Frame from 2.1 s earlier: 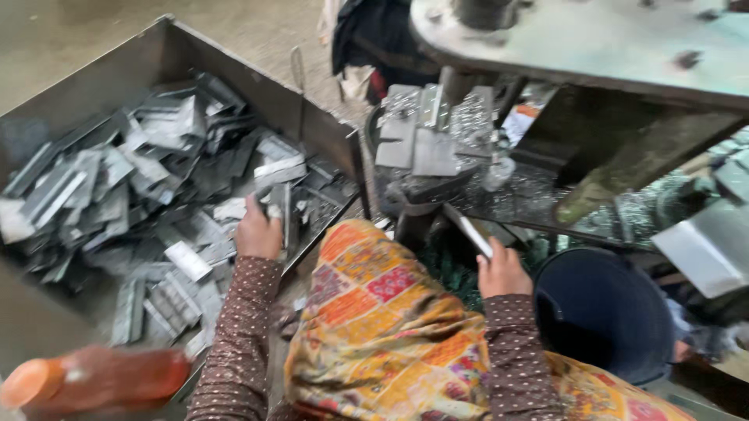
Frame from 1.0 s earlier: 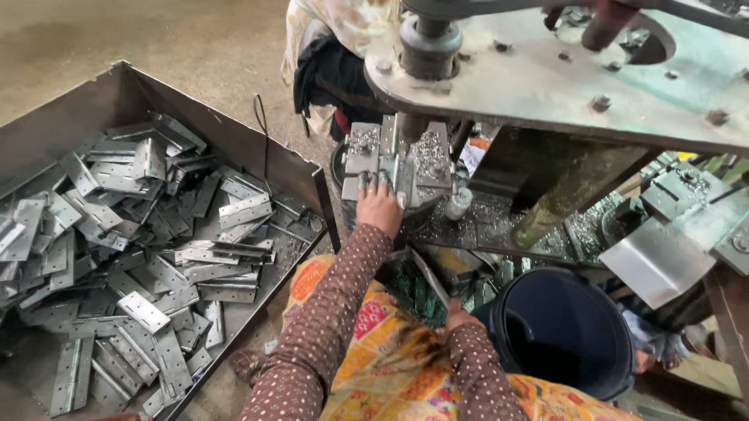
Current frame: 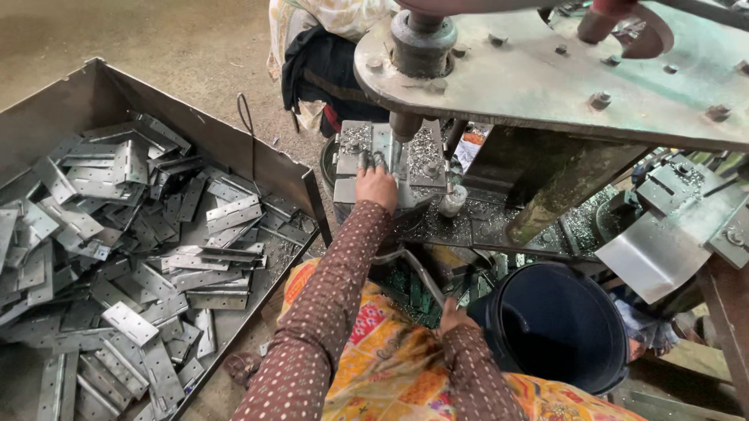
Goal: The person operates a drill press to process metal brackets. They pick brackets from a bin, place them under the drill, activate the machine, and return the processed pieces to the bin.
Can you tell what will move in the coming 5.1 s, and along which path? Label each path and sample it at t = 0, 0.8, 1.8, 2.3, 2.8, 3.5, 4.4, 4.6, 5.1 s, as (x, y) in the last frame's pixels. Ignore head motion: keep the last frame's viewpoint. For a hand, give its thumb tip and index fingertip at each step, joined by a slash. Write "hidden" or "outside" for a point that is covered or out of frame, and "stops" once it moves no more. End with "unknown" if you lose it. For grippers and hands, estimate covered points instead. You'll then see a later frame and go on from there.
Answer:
metal drill press lever: (428, 282) (432, 275) (437, 270) (440, 269) (434, 271) (433, 270) (443, 278) (456, 263) (459, 263)
steel hinge bracket: (390, 152) (393, 143) (386, 183) (398, 182) (390, 177) (394, 151) (390, 146) stops
left hand: (390, 183)/(387, 182) (388, 172)/(384, 175) (375, 200)/(364, 179) (399, 205)/(388, 195) (386, 203)/(381, 194) (393, 182)/(389, 182) (374, 197)/(371, 194) (278, 238)/(266, 238) (152, 303)/(139, 300)
right hand: (444, 313)/(454, 303) (442, 318)/(461, 295) (444, 291)/(456, 275) (448, 297)/(463, 278) (447, 294)/(469, 293) (448, 304)/(460, 297) (458, 293)/(464, 309) (460, 288)/(476, 272) (464, 289)/(479, 273)

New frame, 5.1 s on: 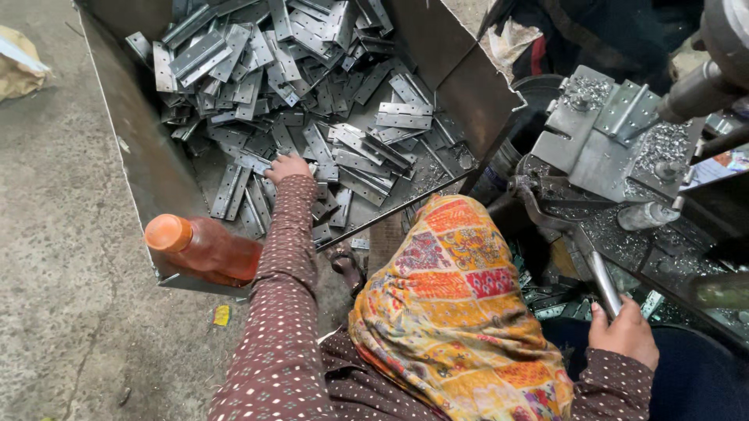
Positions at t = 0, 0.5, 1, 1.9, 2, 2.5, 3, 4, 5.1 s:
metal drill press lever: (602, 278) (608, 281) (582, 284) (559, 281) (564, 278) (554, 273) (555, 271) (579, 277) (576, 276)
steel hinge bracket: (288, 167) (305, 175) (525, 145) (626, 157) (622, 161) (620, 133) (628, 118) (610, 213) (605, 169)
left hand: (297, 165)/(288, 157) (294, 176)/(282, 164) (483, 144)/(488, 121) (573, 187)/(567, 174) (572, 184)/(569, 172) (572, 167)/(565, 160) (573, 167)/(566, 166) (560, 219)/(564, 210) (577, 199)/(571, 177)
right hand: (592, 307)/(620, 301) (598, 305)/(625, 301) (577, 309)/(603, 303) (546, 327)/(571, 318) (551, 320)/(581, 317) (545, 312)/(567, 309) (544, 314)/(570, 308) (576, 302)/(599, 304) (570, 309)/(592, 311)

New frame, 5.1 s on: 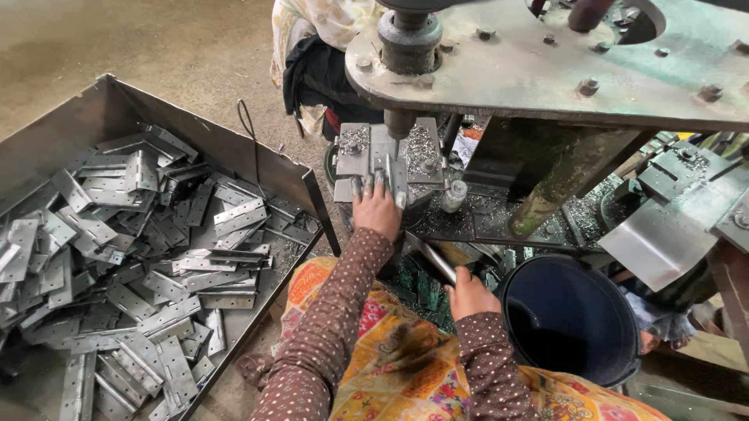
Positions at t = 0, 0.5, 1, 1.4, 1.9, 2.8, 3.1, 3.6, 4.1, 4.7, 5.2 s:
metal drill press lever: (437, 260) (433, 265) (431, 271) (432, 275) (429, 274) (450, 263) (452, 257) (454, 261) (447, 261) (443, 261) (442, 255)
steel hinge bracket: (390, 178) (386, 174) (385, 166) (386, 158) (386, 149) (394, 138) (394, 138) (394, 138) (394, 138) (395, 124) (392, 125)
steel hinge bracket: hidden hidden hidden hidden hidden hidden (174, 352) (185, 337) (365, 177) (395, 164) (392, 165)
left hand: (397, 205)/(385, 191) (388, 203)/(378, 195) (383, 200)/(378, 196) (386, 188)/(382, 184) (387, 185)/(384, 185) (331, 223)/(326, 209) (185, 350)/(177, 348) (183, 352)/(169, 335) (390, 193)/(370, 179) (400, 193)/(393, 183) (394, 194)/(389, 188)
right hand: (448, 288)/(463, 279) (451, 298)/(462, 288) (441, 312)/(458, 289) (448, 305)/(459, 284) (440, 310)/(456, 297) (454, 296)/(469, 276) (456, 278)/(470, 266) (457, 282)/(469, 263) (456, 284)/(467, 267) (454, 301)/(469, 286) (453, 293)/(469, 279)

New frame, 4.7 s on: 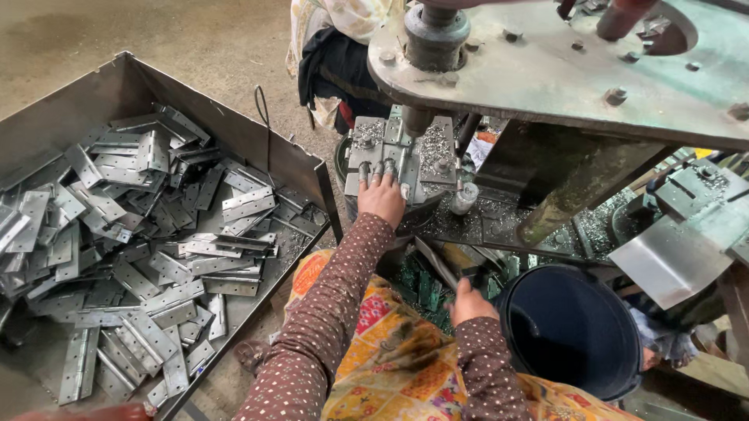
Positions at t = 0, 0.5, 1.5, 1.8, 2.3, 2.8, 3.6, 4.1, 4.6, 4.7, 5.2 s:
steel hinge bracket: (398, 166) (394, 167) (394, 157) (396, 146) (397, 133) (397, 187) (367, 175) (393, 171) (391, 157) (392, 156) (395, 151)
left hand: (401, 196)/(395, 185) (396, 196)/(391, 190) (394, 185)/(391, 184) (396, 177)/(395, 174) (396, 162)/(390, 165) (397, 225)/(395, 222) (376, 193)/(356, 190) (398, 202)/(384, 189) (390, 184)/(386, 182) (389, 182)/(385, 177) (394, 186)/(391, 187)
right hand: (449, 306)/(465, 292) (447, 299)/(465, 285) (447, 300)/(463, 284) (439, 310)/(463, 300) (439, 313)/(459, 286) (446, 283)/(460, 269) (444, 285)/(454, 270) (443, 303)/(462, 292) (450, 292)/(460, 287) (442, 307)/(457, 289) (450, 303)/(470, 280)

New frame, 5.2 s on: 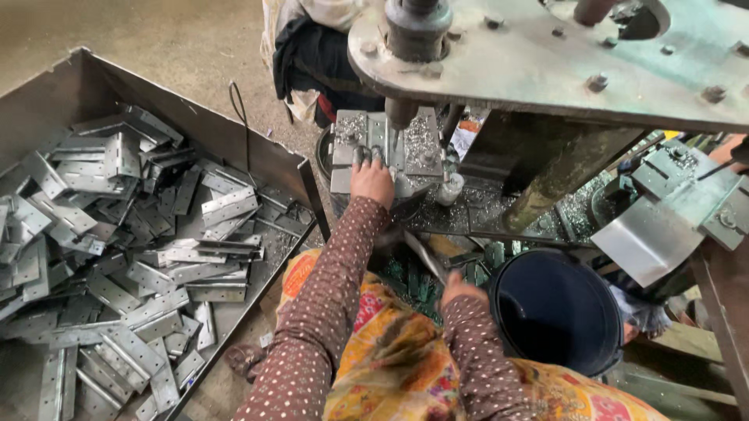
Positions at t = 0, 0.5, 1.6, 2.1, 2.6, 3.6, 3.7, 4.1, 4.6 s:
metal drill press lever: (429, 260) (432, 246) (449, 259) (453, 250) (450, 253) (438, 257) stops
steel hinge bracket: (385, 140) (384, 137) (389, 129) (389, 129) (389, 129) (389, 129) (390, 125) (388, 118) hidden
steel hinge bracket: (132, 352) (132, 352) (132, 352) (130, 340) (133, 296) (392, 172) (391, 169) (389, 161) (386, 151)
left hand: (385, 176)/(382, 178) (385, 178)/(382, 177) (299, 237)/(292, 225) (149, 355)/(122, 356) (141, 324)/(106, 324) (394, 197)/(385, 189) (392, 193)/(382, 183) (390, 190)/(383, 179) (386, 180)/(381, 178)
right hand: (447, 293)/(466, 268) (444, 282)/(460, 269) (452, 282)/(466, 266) (460, 271)/(472, 260) (457, 272)/(466, 255) (448, 281)/(458, 263) (449, 286)/(459, 268) (442, 305)/(460, 284) (439, 299)/(458, 277)

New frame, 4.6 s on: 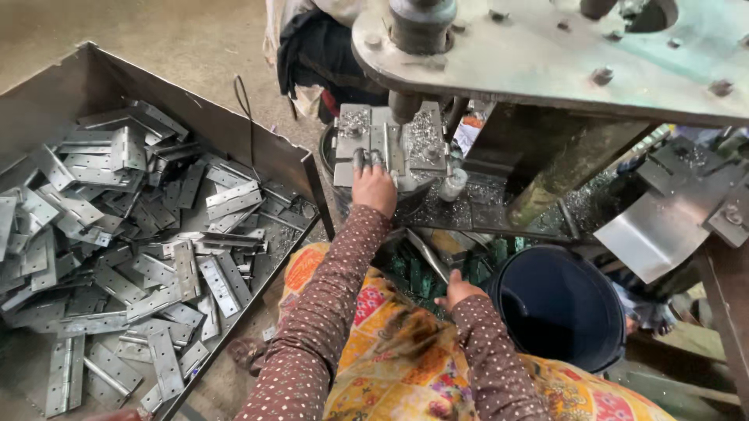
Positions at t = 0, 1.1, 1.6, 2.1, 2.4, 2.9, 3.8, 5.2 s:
steel hinge bracket: (387, 150) (388, 129) (390, 130) (389, 127) (388, 142) (401, 176) (393, 164) (391, 150)
left hand: (387, 178)/(382, 176) (388, 170)/(387, 168) (388, 173)/(387, 173) (387, 158)/(384, 156) (389, 178)/(385, 180) (388, 185)/(384, 186) (400, 195)/(387, 180) (387, 185)/(382, 182)
right hand: (437, 298)/(457, 276) (433, 296)/(454, 267) (429, 308)/(448, 289) (440, 303)/(451, 274) (445, 277)/(460, 265) (442, 274)/(457, 268) (449, 283)/(465, 273) (439, 306)/(455, 285)

